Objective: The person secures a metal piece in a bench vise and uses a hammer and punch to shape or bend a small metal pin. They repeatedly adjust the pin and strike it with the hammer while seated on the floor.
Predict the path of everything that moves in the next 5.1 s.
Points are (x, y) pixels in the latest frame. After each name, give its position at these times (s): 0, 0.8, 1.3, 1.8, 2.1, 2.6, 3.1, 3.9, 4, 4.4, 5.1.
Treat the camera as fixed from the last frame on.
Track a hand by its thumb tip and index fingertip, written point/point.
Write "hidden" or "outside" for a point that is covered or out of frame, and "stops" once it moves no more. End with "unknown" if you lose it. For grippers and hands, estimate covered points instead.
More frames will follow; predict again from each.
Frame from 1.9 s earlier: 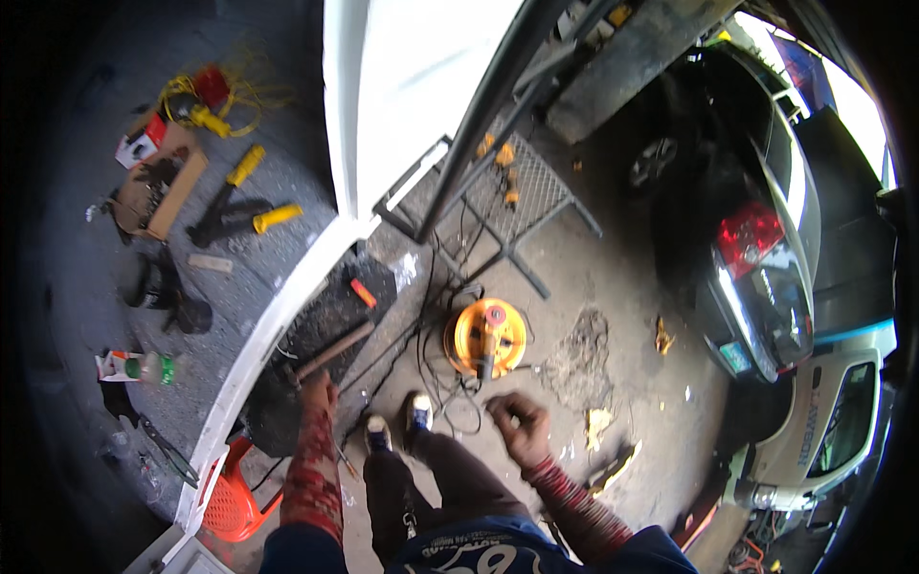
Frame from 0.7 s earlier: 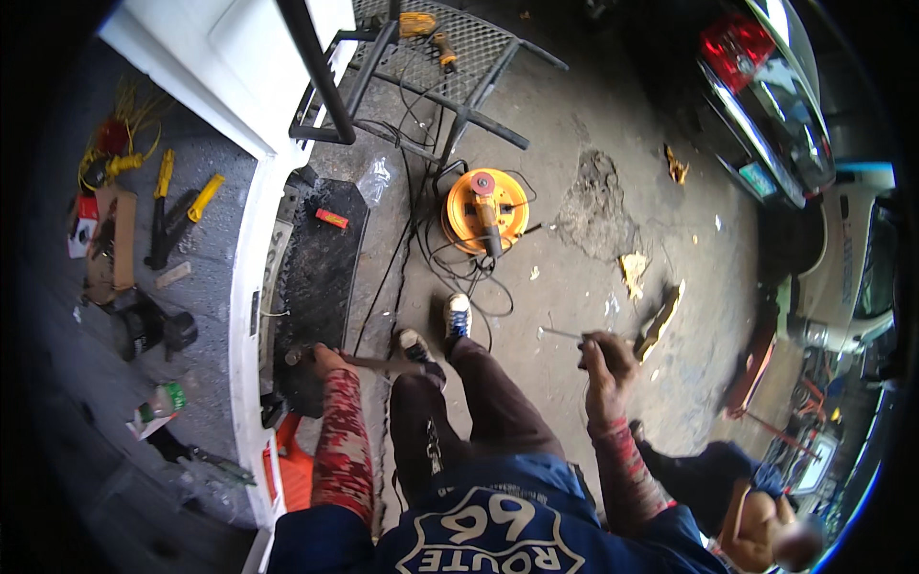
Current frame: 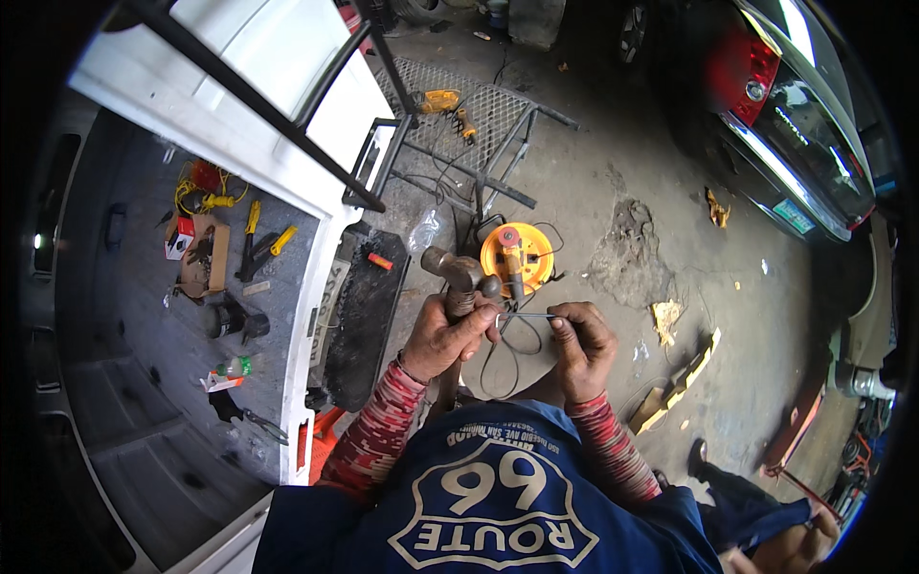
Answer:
ball-peen hammer: (457, 301) (703, 122) (652, 7) outside outside outside outside outside outside outside outside
thin bent metal pin: (528, 314) (723, 146) (672, 23) outside outside outside outside outside outside outside outside
left hand: (490, 310)/(497, 318) (715, 135)/(708, 144) (664, 18)/(661, 24) outside outside outside outside outside outside outside outside
right hand: (554, 320)/(554, 314) (732, 157)/(732, 151) (680, 28)/(678, 22) outside outside outside outside outside outside outside outside

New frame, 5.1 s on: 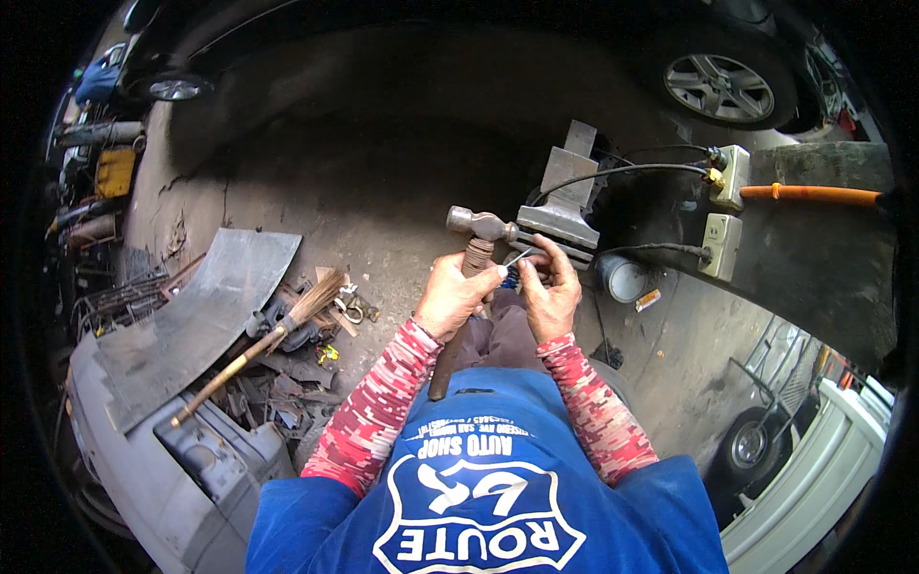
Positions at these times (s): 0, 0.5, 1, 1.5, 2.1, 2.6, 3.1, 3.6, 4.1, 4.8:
ball-peen hammer: (470, 273) (502, 237) (499, 242) (501, 241) (503, 241) (504, 239) (503, 227) (481, 225) (483, 233) (501, 237)
thin bent metal pin: (517, 258) (519, 251) (503, 262) (503, 265) (505, 267) (502, 263) (496, 251) (474, 240) (486, 252) (499, 259)
left hand: (506, 271)/(497, 275) (522, 240)/(515, 246) (517, 246)/(510, 250) (519, 246)/(513, 251) (521, 246)/(515, 251) (522, 244)/(516, 251) (519, 235)/(514, 243) (495, 234)/(491, 240) (501, 241)/(494, 246) (518, 244)/(511, 249)
right hand: (525, 264)/(532, 244) (534, 305)/(538, 300) (511, 298)/(521, 291) (483, 281)/(479, 279) (591, 323)/(579, 308) (532, 299)/(529, 295) (529, 296)/(502, 273) (503, 282)/(498, 283) (499, 280)/(503, 285) (508, 286)/(510, 285)

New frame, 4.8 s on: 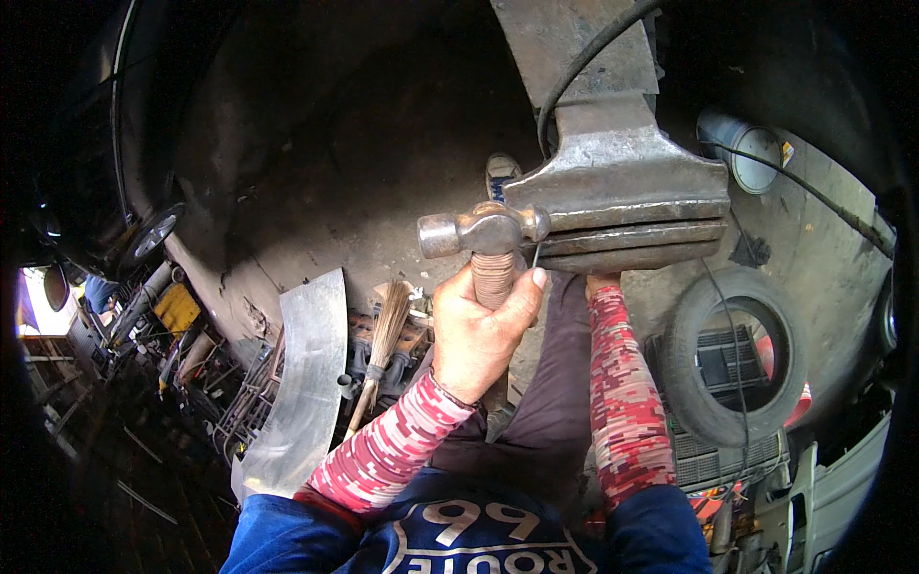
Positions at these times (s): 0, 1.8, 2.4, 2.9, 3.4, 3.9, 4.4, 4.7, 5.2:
ball-peen hammer: (492, 278) (497, 275) (500, 266) (451, 261) (441, 217) (464, 241) (513, 260) (509, 251) (497, 248)
thin bent metal pin: (537, 255) (542, 259) (540, 254) (545, 261) (545, 261) (545, 261) (545, 249) (544, 238) (547, 190)
steel vise handle bar: hidden hidden hidden (536, 285) (540, 285) (543, 282) (569, 259) (585, 246) (609, 225)
left hand: (536, 277)/(529, 289) (543, 275)/(531, 296) (546, 267)/(536, 287) (491, 275)/(466, 246) (453, 238)/(446, 221) (503, 270)/(477, 266) (552, 273)/(536, 284) (543, 271)/(532, 278) (538, 263)/(527, 260)
right hand: (584, 246)/(586, 237) (687, 246)/(678, 235) (589, 258)/(564, 247) (581, 256)/(555, 244) (577, 257)/(556, 246) (564, 264)/(555, 253) (593, 230)/(594, 222) (697, 206)/(667, 185) (632, 193)/(593, 182)

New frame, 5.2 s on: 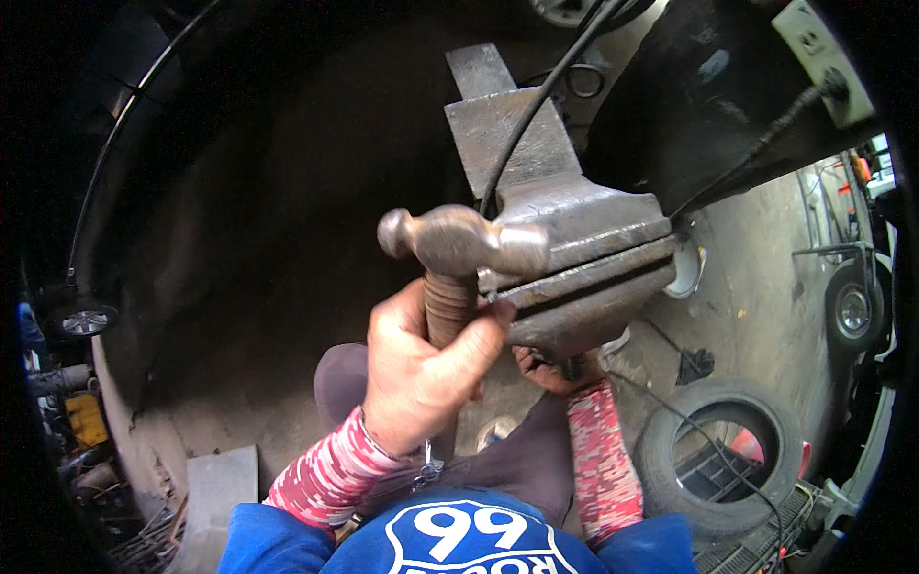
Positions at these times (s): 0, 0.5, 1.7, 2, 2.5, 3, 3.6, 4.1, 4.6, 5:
ball-peen hammer: (451, 297) (472, 379) (403, 470) (463, 455) (467, 492) (495, 483) (481, 467) (463, 469) (466, 466) (461, 455)
thin bent metal pin: (491, 297) hidden (503, 333) (530, 341) (539, 344) (539, 342) (537, 338) (528, 340) stops
steel vise handle bar: (553, 364) (582, 314) hidden hidden hidden hidden hidden hidden hidden hidden
left hand: (502, 309)/(488, 314) (499, 286)/(481, 296) (450, 381)/(449, 380) (500, 373)/(493, 354) (521, 400)/(511, 356) (531, 392)/(528, 357) (520, 389)/(512, 356) (510, 390)/(500, 357) (511, 390)/(501, 360) (503, 388)/(494, 359)
right hand: (571, 323)/(530, 324) (607, 295)/(598, 295) (539, 417)/(541, 405) (565, 416)/(573, 410) (565, 430)/(579, 427) (553, 431)/(570, 430) (556, 426)/(576, 421) (544, 431)/(565, 434) (547, 430)/(567, 433) (542, 427)/(561, 428)

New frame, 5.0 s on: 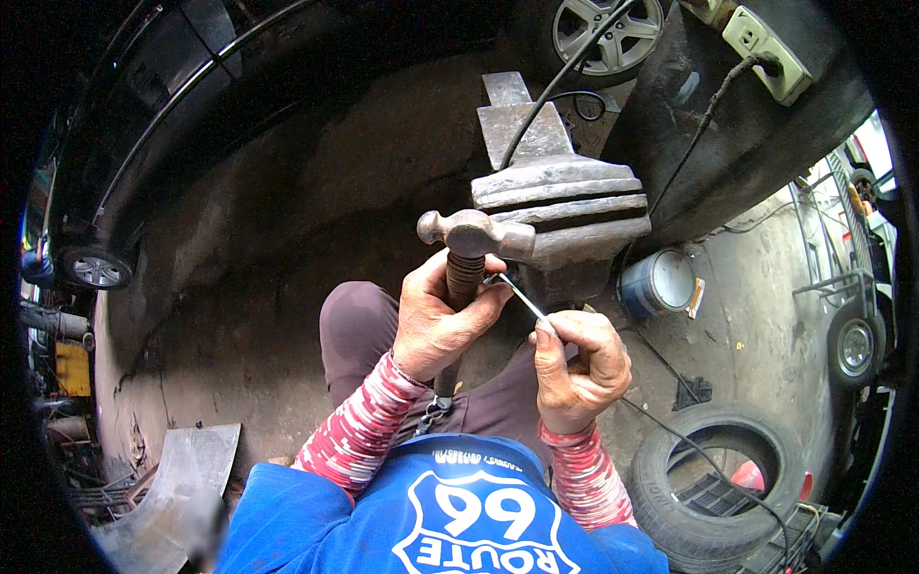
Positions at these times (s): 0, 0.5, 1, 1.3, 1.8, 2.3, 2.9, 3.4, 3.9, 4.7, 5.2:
ball-peen hammer: (464, 277) (460, 265) (384, 265) (394, 317) (473, 346) (463, 360) (451, 365) stops
thin bent metal pin: (523, 297) (528, 287) (528, 223) (526, 199) (515, 215) (548, 217) (579, 221) (590, 245) (597, 246) (586, 224) (580, 219)
steel vise handle bar: hidden hidden hidden hidden hidden hidden (576, 339) (517, 332) (625, 383) (594, 360) (572, 334)
left hand: (503, 295)/(497, 269) (504, 284)/(494, 260) (405, 250)/(403, 241) (411, 294)/(407, 272) (487, 366)/(474, 351) (499, 371)/(492, 365) (562, 346)/(557, 338) (471, 369)/(484, 360) (578, 425)/(640, 392) (598, 348)/(595, 323) (562, 340)/(548, 343)
right hand: (535, 329)/(552, 326) (540, 305)/(550, 299) (539, 203)/(533, 196) (527, 178)/(523, 170) (505, 192)/(497, 183) (524, 196)/(514, 186) (549, 204)/(533, 194) (531, 217)/(552, 211) (542, 225)/(544, 207) (546, 209)/(534, 196) (545, 201)/(532, 192)

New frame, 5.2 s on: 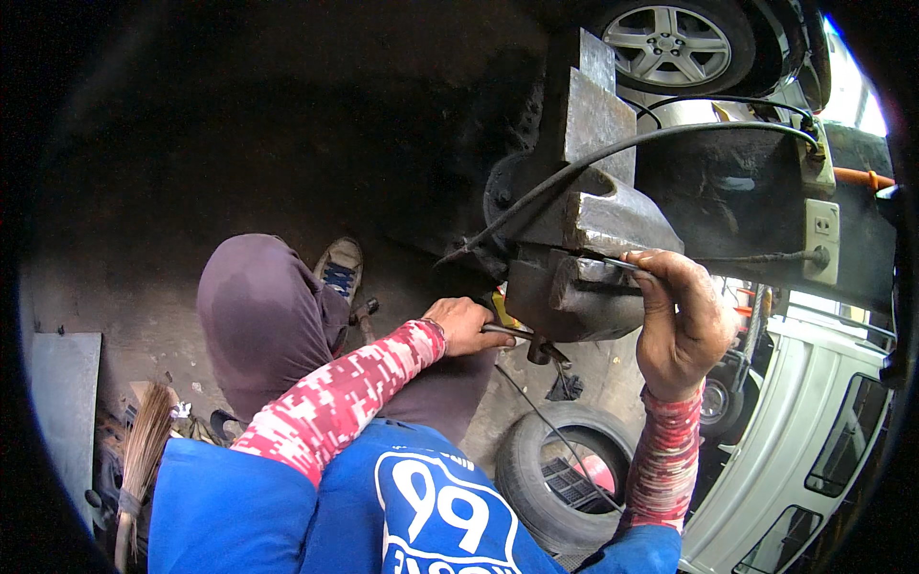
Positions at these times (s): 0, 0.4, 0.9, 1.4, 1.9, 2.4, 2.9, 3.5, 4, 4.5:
ball-peen hammer: (365, 321) (365, 321) (365, 321) (365, 321) (365, 321) (365, 321) (365, 321) (353, 295) (343, 273) (618, 116)
thin bent metal pin: (619, 264) (603, 248) (584, 237) (560, 235) (575, 222) (590, 232) (593, 248) stops
steel vise handle bar: (517, 334) (513, 342) (515, 345) (499, 329) (487, 309) (497, 321) (519, 329) (494, 353) (497, 334) (500, 332)
left hand: (509, 340)/(484, 330) (473, 355)/(473, 332) (485, 360)/(486, 336) (477, 341)/(472, 321) (588, 258)/(610, 238) (592, 249)/(609, 241) (377, 270)/(382, 275) (362, 326)/(351, 322) (364, 244)/(349, 249) (586, 143)/(548, 123)
right hand: (643, 271)/(647, 260) (636, 261)/(645, 255) (633, 256)/(642, 249) (566, 334)/(567, 321) (568, 321)/(559, 306) (579, 320)/(559, 307) (602, 321)/(581, 324) (547, 339)/(561, 326) (558, 314)/(541, 318) (566, 314)/(539, 312)

